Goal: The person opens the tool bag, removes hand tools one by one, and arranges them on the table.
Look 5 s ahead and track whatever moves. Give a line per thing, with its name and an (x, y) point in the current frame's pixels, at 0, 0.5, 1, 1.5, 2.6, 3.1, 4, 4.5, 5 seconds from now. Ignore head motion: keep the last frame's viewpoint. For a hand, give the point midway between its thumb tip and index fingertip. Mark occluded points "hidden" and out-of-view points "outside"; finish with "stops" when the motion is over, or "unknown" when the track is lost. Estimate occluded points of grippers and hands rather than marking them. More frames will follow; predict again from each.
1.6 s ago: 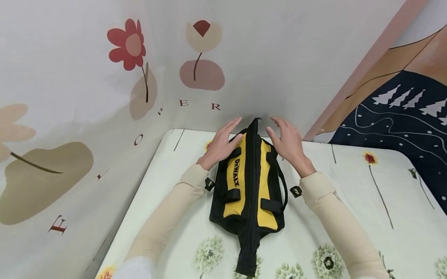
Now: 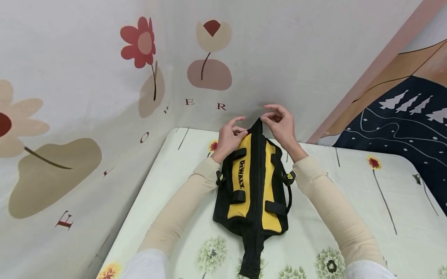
left hand: (241, 125) (241, 125) (239, 125) (238, 124) (238, 124) (239, 126) (243, 150) (227, 153) (223, 152)
right hand: (257, 112) (257, 124) (256, 150) (256, 188) (257, 234) (271, 200) (271, 167) (288, 172) (294, 173)

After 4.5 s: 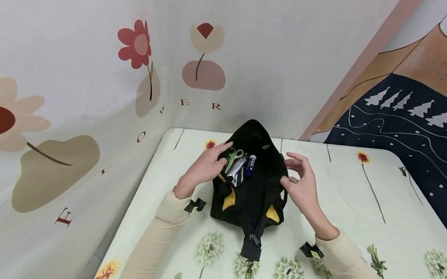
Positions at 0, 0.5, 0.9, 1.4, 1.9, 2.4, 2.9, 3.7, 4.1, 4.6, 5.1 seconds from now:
right hand: (280, 167) (286, 167) (284, 162) (263, 141) (241, 144) (238, 155) (237, 160) (237, 163) (240, 163) (240, 165) (240, 167)

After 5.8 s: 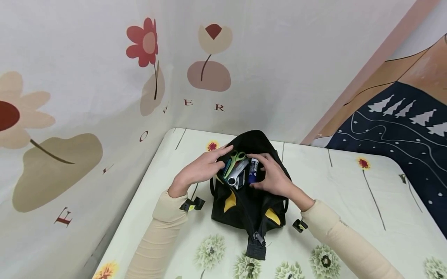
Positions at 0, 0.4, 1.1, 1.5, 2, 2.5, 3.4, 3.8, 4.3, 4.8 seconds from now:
blue and white glue stick: (253, 171) (252, 173) (259, 167) (276, 160) (295, 158) (301, 164) (296, 175) (293, 178) stops
right hand: (243, 170) (243, 172) (251, 168) (269, 160) (291, 160) (295, 163) (289, 175) (286, 177) stops

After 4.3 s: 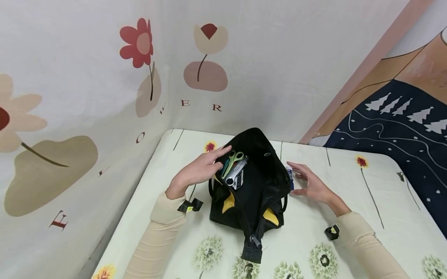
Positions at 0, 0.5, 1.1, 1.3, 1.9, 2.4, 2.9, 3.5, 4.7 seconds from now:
right hand: (283, 179) (283, 179) (286, 172) (289, 167) (301, 152) (293, 145) (269, 144) (246, 147) (232, 167)

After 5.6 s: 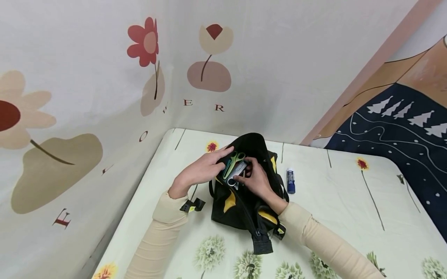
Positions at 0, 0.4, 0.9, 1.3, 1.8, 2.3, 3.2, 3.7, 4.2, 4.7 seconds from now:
right hand: (234, 168) (232, 167) (231, 168) (233, 169) (235, 171) (239, 170) (241, 170) (244, 169) stops

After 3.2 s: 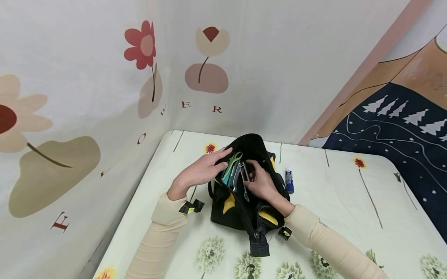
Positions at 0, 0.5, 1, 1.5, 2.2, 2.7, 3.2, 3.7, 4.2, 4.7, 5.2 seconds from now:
silver and black utility knife: (245, 180) (246, 178) (247, 177) (249, 175) (257, 170) (275, 165) (297, 166) (302, 171) (301, 177) (298, 181) (298, 182)
right hand: (240, 171) (243, 170) (244, 169) (245, 168) (255, 164) (273, 158) (296, 160) (302, 165) (302, 171) (298, 175) (298, 176)

